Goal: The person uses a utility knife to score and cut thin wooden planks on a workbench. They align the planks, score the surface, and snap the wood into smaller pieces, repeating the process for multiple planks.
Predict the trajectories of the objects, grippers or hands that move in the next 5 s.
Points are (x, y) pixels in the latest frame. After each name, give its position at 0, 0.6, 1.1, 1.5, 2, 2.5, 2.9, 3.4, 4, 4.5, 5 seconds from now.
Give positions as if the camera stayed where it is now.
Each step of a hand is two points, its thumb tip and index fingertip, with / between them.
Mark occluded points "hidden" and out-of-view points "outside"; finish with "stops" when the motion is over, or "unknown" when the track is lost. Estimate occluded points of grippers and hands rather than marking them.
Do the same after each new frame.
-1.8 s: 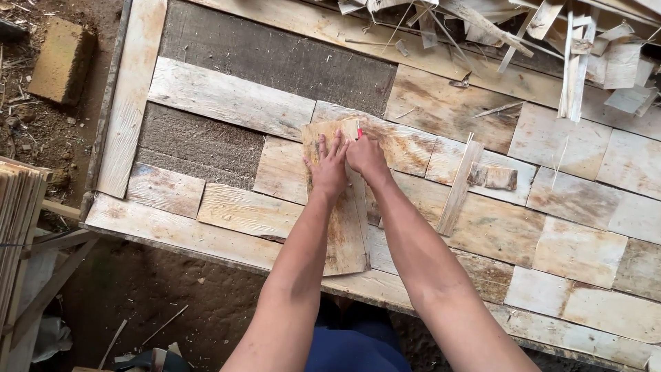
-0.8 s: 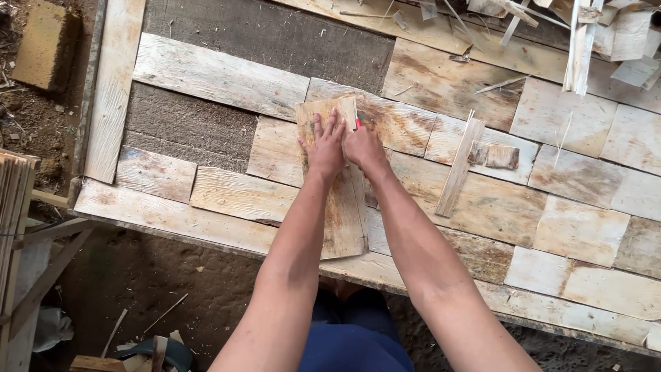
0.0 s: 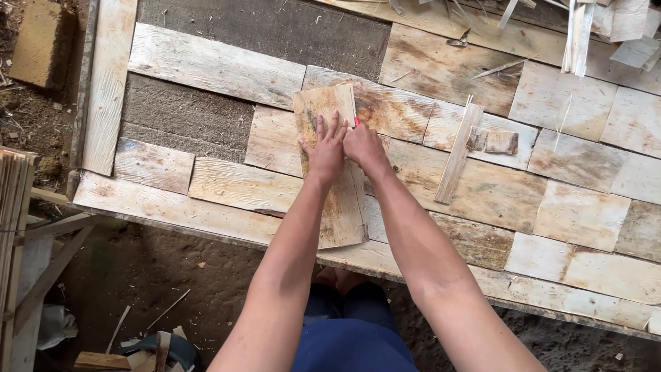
red utility knife: (356, 121) (358, 135) (358, 141) (359, 144) (361, 157) (362, 160) (362, 170) (363, 176) (363, 185) (367, 168) (361, 145)
left hand: (339, 160)/(346, 126) (342, 150)/(347, 126) (343, 160)/(350, 137) (343, 161)/(349, 138) (349, 167)/(349, 137) (351, 171)/(352, 150) (351, 177)/(351, 150) (354, 184)/(353, 160) (353, 191)/(355, 167) (352, 196)/(354, 168) (353, 196)/(352, 172)
right hand: (346, 135)/(354, 140) (348, 144)/(359, 149) (349, 152)/(360, 155) (350, 153)/(361, 158) (351, 166)/(360, 171) (353, 170)/(362, 174) (353, 179)/(363, 182) (354, 186)/(362, 190) (355, 193)/(364, 197) (363, 177)/(368, 183) (352, 154)/(360, 159)

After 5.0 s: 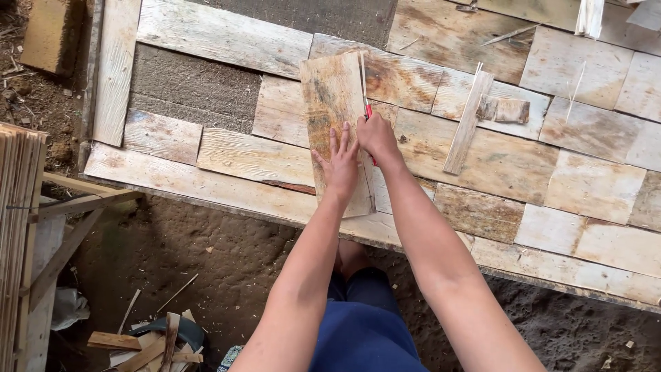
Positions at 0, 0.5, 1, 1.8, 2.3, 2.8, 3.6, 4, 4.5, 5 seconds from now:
red utility knife: (369, 111) (368, 120) (370, 140) (372, 158) (373, 170) (375, 183) (376, 191) (377, 205) (389, 208) (377, 140)
long thin wood sliver: (364, 83) (364, 83) (364, 83) (364, 83) (364, 83) (364, 83) (364, 83) (364, 83) (364, 83) (366, 108)
left hand: (361, 165)/(359, 141) (358, 164)/(363, 134) (352, 158)/(362, 139) (358, 166)/(362, 138) (358, 167)/(362, 137) (359, 165)/(360, 136) (360, 184)/(364, 154) stops
right hand: (360, 118)/(367, 126) (362, 129)/(366, 138) (361, 148)/(369, 154) (361, 166)/(370, 172) (362, 178)/(371, 183) (365, 191)/(371, 198) (367, 199)/(375, 205) (371, 213)/(377, 217) (378, 221)/(381, 227) (365, 155)/(370, 154)

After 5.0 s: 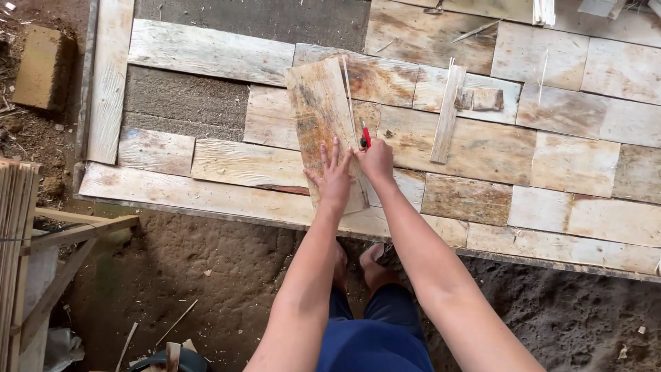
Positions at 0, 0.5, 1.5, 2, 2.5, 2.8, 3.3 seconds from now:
red utility knife: (366, 137) (367, 138) (365, 134) (358, 113) (355, 110) (356, 123) (359, 137)
long thin wood sliver: (352, 114) (358, 119) (487, 84) stops
right hand: (356, 152)/(360, 151) (358, 151)/(362, 152) (355, 140)/(363, 150) (349, 121)/(360, 124) (348, 116)/(359, 119) (349, 133)/(359, 135) (352, 149)/(363, 150)

